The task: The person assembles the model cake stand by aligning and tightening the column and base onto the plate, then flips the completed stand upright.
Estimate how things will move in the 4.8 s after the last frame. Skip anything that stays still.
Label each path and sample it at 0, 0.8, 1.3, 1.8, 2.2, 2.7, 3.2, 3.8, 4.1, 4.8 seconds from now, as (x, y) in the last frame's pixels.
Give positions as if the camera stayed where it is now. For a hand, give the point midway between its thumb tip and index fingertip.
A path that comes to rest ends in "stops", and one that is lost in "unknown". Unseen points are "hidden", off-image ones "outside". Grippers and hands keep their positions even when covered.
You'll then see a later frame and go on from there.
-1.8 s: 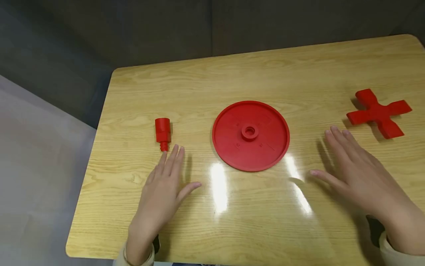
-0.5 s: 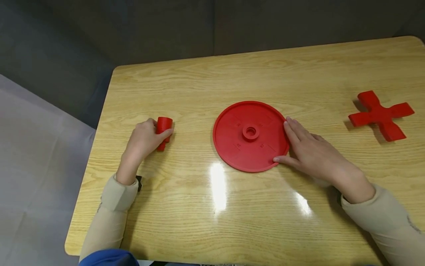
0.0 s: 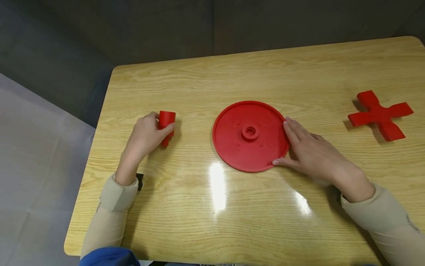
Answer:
red cylindrical threaded column: (167, 126) (239, 109) (250, 120) (252, 123) (253, 125) (253, 124) (253, 125) (252, 127) (254, 124) (251, 127)
left hand: (176, 123) (248, 113) (259, 121) (259, 125) (260, 126) (265, 120) (264, 122) (264, 124) (267, 120) (262, 124)

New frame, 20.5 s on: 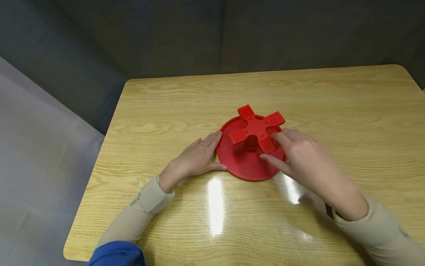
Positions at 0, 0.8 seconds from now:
right hand: (272, 149) (278, 124)

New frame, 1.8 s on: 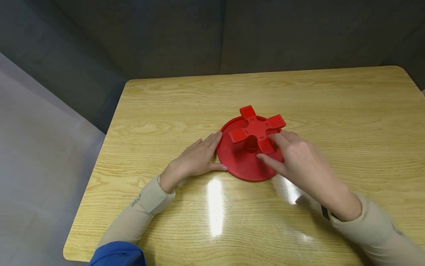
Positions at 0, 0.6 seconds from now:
right hand: (270, 151) (280, 124)

